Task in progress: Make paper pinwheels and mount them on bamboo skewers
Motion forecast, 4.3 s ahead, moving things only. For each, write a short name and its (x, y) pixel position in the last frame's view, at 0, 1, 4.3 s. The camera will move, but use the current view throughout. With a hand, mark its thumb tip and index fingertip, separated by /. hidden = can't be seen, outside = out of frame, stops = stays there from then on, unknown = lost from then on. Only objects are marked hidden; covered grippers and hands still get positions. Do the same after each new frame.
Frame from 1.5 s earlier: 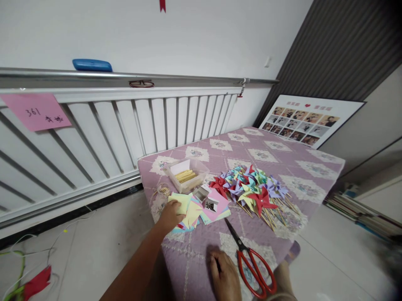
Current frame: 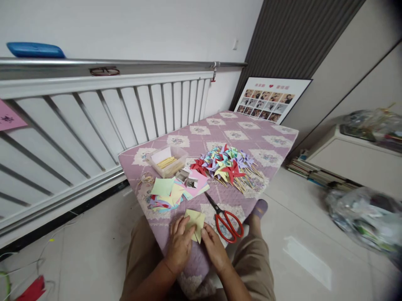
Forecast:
left hand: (187, 239)/(196, 227) (185, 222)/(187, 219) (188, 218)/(191, 219)
right hand: (200, 227)/(194, 220) (216, 225)/(214, 220) unknown

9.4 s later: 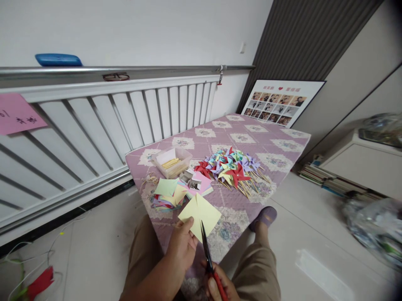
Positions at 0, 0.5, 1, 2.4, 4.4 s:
yellow paper square: (200, 217) (201, 217) (200, 217) (193, 253) (195, 213)
red-handled scissors: hidden (211, 266) (211, 266) (236, 245) hidden
left hand: (194, 218)/(190, 217) (195, 218)/(190, 219) (196, 219)/(190, 220) (191, 237)/(192, 238) (191, 213)/(191, 208)

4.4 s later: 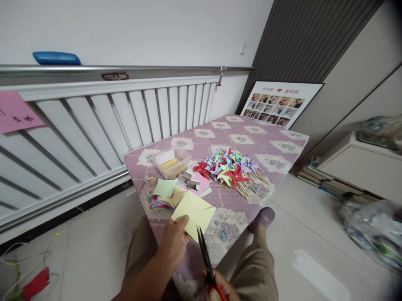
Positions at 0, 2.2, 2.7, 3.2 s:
yellow paper square: (193, 215) (198, 220) (198, 221) (198, 234)
red-handled scissors: hidden hidden (212, 274) (245, 255)
left hand: (190, 215)/(189, 210) (196, 220)/(195, 219) (196, 220)/(197, 220) (193, 231)/(197, 228)

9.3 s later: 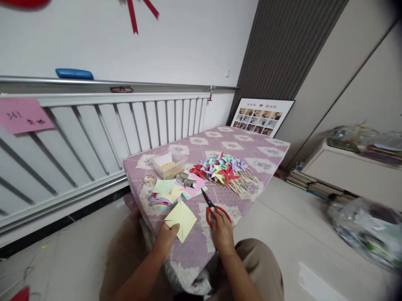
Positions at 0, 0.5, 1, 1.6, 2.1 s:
right hand: (214, 217)/(211, 211) (187, 240)/(188, 228) (184, 243)/(180, 242) (180, 242)/(180, 244) (184, 237)/(185, 247)

